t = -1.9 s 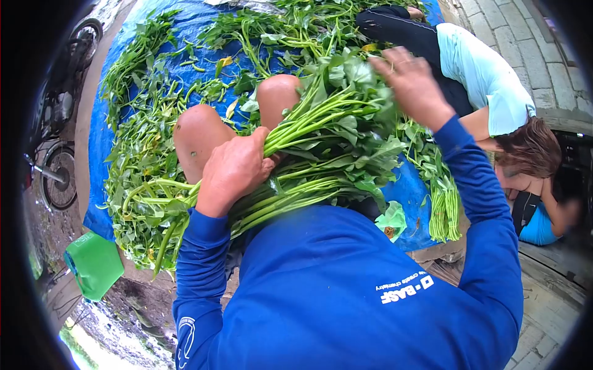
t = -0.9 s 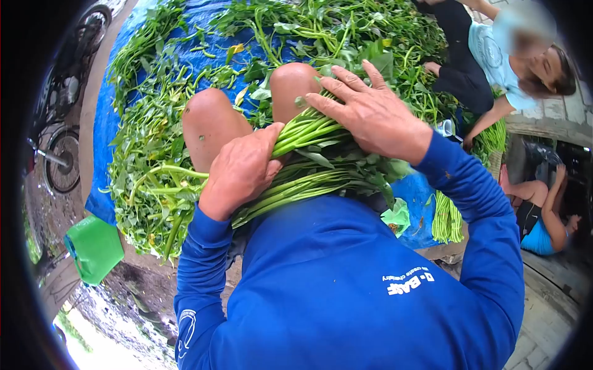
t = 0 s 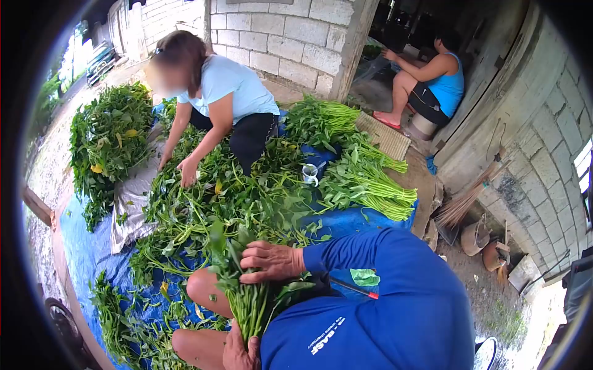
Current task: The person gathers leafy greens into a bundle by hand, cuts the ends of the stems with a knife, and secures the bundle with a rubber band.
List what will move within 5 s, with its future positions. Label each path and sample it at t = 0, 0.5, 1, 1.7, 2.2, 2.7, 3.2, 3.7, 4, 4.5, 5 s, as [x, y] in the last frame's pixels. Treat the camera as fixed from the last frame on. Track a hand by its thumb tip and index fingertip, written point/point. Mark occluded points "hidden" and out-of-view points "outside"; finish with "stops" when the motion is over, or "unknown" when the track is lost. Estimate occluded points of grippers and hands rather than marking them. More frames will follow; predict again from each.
bundle of leafy green stems: [248, 296] [246, 296] [247, 351] [226, 324] [224, 324] outside [242, 344] [256, 330] [255, 328] [250, 323] [257, 321]
left hand: [254, 341]/[237, 321] [257, 343]/[241, 329] outside outside/[192, 354] [213, 368]/[182, 349] unknown
right hand: [258, 274]/[243, 278] [194, 368]/[196, 360] outside/[237, 363] [225, 348]/[205, 338] [225, 347]/[197, 337] unknown

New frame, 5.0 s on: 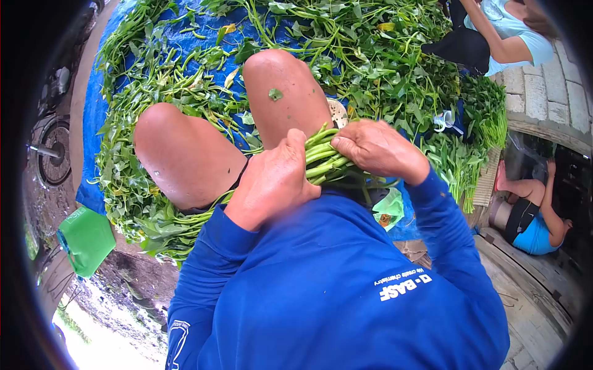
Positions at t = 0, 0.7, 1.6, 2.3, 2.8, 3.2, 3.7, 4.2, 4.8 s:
bundle of leafy green stems: [308, 168] [263, 187] [257, 165] [196, 189] [172, 214] [149, 246] [160, 262] [237, 201] [197, 200]
curved knife with red handle: hidden hidden [355, 175] [356, 109] [254, 126] [274, 107] [376, 134] hidden hidden
left hand: [311, 187]/[298, 143] [308, 168]/[316, 135] [277, 146]/[266, 115] [208, 158]/[214, 125] [177, 193]/[178, 152] [135, 225]/[135, 177] [146, 245]/[162, 184] [261, 168]/[273, 123] [194, 160]/[221, 119]
right hand: [340, 150]/[343, 150] [324, 117]/[303, 90] [351, 185]/[359, 183] [367, 156]/[372, 115] [268, 134]/[240, 103] [275, 115]/[254, 89] [370, 146]/[375, 137] [351, 129]/[345, 99] [240, 92]/[259, 41]

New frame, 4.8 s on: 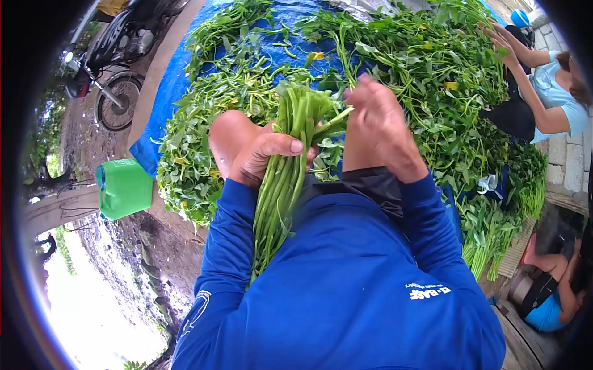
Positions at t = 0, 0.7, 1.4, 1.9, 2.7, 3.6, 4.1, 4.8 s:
bundle of leafy green stems: [283, 180] [260, 200] [250, 193] [271, 189] [263, 179] [215, 182] [116, 236] [269, 184]
left hand: [296, 148]/[319, 128] [288, 185]/[293, 149] [259, 175]/[273, 150] [295, 191]/[305, 155] [266, 150]/[279, 134] [244, 156]/[224, 103] [74, 223]/[62, 179] [283, 208]/[298, 173]
right hand: [342, 113]/[358, 79] [257, 106]/[262, 92] [333, 48]/[323, 23] [302, 106]/[305, 81] [293, 112]/[294, 117] [161, 80]/[173, 37] [38, 154]/[44, 123] [249, 137]/[257, 86]

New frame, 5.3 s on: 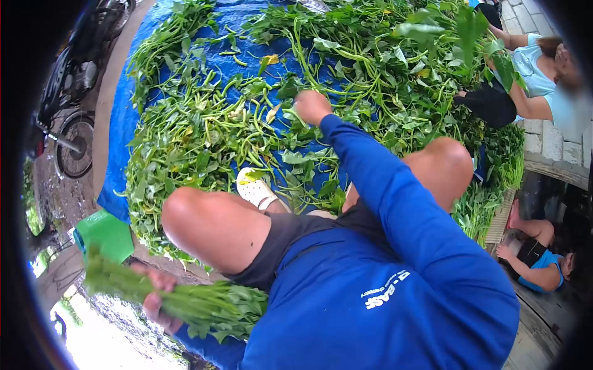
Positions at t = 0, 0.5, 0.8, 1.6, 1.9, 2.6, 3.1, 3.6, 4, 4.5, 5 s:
bundle of leafy green stems: [181, 301] [165, 291] [159, 278] [110, 300] [136, 302] [150, 315] [155, 319] [157, 317] [157, 308] [159, 312] [154, 311]
single leafy green stem: hidden [316, 87] [311, 9] [45, 237] [126, 261] [114, 277] [109, 284] [100, 282] [102, 270] [106, 296] [101, 262]
left hand: [156, 295]/[139, 267] [128, 284]/[121, 276] [125, 274]/[114, 259] [109, 298]/[51, 230] [159, 311]/[125, 263] [150, 322]/[125, 277] [140, 322]/[116, 282] [130, 318]/[107, 278] [127, 309]/[107, 271] [134, 312]/[110, 271] [127, 310]/[106, 269]
right hand: [294, 103]/[298, 103] [329, 93]/[330, 90] [331, 9]/[334, 13] unknown

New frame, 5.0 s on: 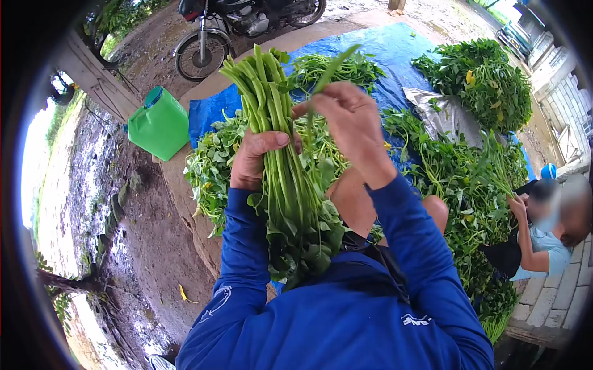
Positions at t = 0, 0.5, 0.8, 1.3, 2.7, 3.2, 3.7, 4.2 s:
bundle of leafy green stems: [283, 166] [279, 130] [320, 129] [341, 138] [329, 229] [372, 231] [252, 129] [366, 248]
single leafy green stem: [310, 106] [493, 100] [455, 178] [398, 156] hidden hidden hidden hidden
left hand: [285, 137]/[291, 112] [272, 73]/[282, 59] [309, 67]/[333, 49] [341, 75]/[359, 73] [338, 226]/[358, 221] [391, 238]/[396, 202] [227, 66]/[246, 37] [373, 256]/[375, 235]
right hand: [315, 99]/[313, 95] [494, 44]/[479, 30] [442, 131]/[431, 117] [400, 99]/[401, 94] [360, 183]/[359, 150] [404, 186]/[409, 175] [469, 229]/[467, 220] [425, 320]/[422, 319]

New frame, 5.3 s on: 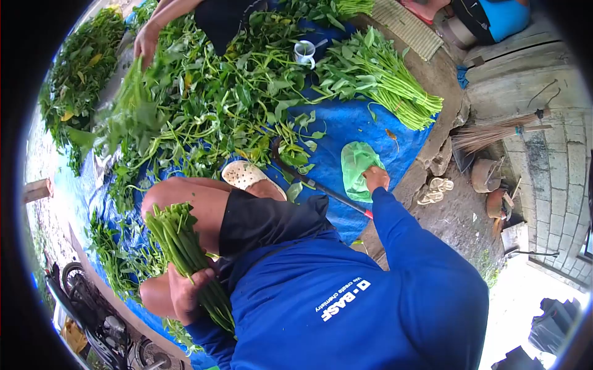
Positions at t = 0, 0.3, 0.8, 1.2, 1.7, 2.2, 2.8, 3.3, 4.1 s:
bundle of leafy green stems: [195, 268] [195, 272] [188, 285] [198, 295] [199, 302] [196, 299] [210, 271] [190, 279] [191, 293]
yellow rubber band: hidden hidden hidden hidden hidden hidden hidden [139, 285] [169, 262]
left hand: [207, 273]/[203, 253] [207, 278]/[207, 266] [202, 288]/[189, 253] [204, 295]/[190, 260] [138, 264]/[164, 244] [159, 258]/[160, 268] [160, 230]/[188, 248] [189, 264]/[186, 265] [138, 288]/[181, 274]
right hand: [367, 172]/[368, 172] [378, 168]/[380, 169] [294, 163]/[288, 154] [172, 273]/[163, 258] [166, 287]/[156, 266] [171, 283]/[162, 265] [211, 182]/[193, 192] [165, 309]/[145, 310] [162, 215]/[183, 242]

